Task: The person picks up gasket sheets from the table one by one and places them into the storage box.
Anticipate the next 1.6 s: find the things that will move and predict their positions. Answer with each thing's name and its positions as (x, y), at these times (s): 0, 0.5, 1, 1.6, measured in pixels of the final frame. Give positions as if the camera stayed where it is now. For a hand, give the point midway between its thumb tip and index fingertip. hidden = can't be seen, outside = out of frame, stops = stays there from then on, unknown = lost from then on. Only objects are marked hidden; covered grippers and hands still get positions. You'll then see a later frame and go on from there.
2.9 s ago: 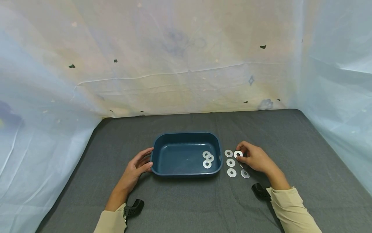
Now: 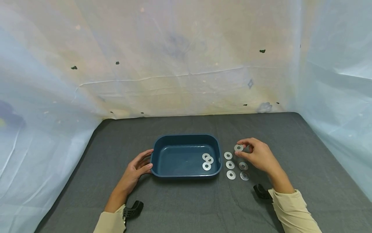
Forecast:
silver ring gasket: (239, 148) (237, 147) (234, 148) (222, 148)
right hand: (235, 149) (233, 148) (230, 149) (218, 150)

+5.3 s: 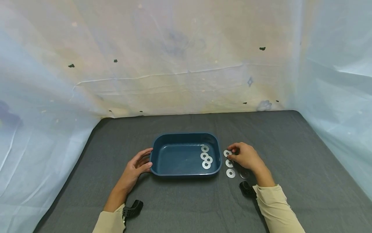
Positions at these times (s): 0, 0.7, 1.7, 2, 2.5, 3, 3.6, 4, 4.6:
silver ring gasket: hidden (229, 153) (230, 151) (230, 149) (230, 147) (230, 145) (230, 144) (229, 142) (227, 141)

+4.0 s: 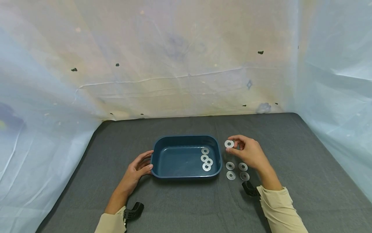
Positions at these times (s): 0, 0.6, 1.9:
silver ring gasket: (229, 144) (227, 143) (218, 148)
right hand: (226, 146) (224, 144) (214, 151)

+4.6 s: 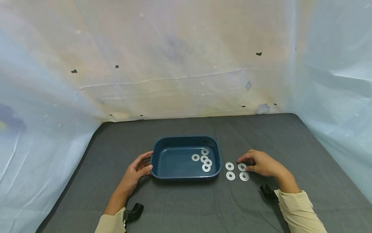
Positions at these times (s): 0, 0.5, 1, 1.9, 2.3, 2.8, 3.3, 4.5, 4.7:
silver ring gasket: (242, 167) (242, 167) (244, 166) (242, 163) (242, 163) (242, 161) (243, 156) stops
right hand: (240, 167) (240, 168) (242, 167) (239, 166) (239, 165) (239, 163) (240, 159) stops

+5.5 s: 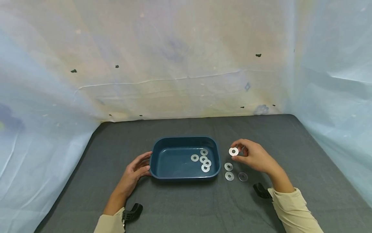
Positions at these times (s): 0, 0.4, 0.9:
silver ring gasket: (234, 151) (222, 155) (216, 154)
right hand: (230, 155) (219, 158) (214, 157)

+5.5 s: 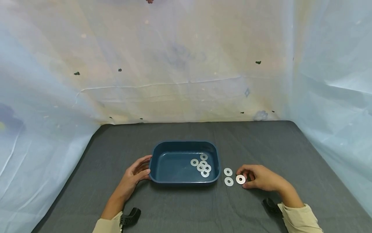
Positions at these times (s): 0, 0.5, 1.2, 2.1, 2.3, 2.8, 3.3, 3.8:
silver ring gasket: (241, 179) (240, 179) (241, 176) (242, 173) (241, 172) (241, 168) (237, 163) (234, 160)
right hand: (238, 182) (237, 181) (238, 179) (239, 176) (239, 175) (238, 170) (235, 166) (232, 164)

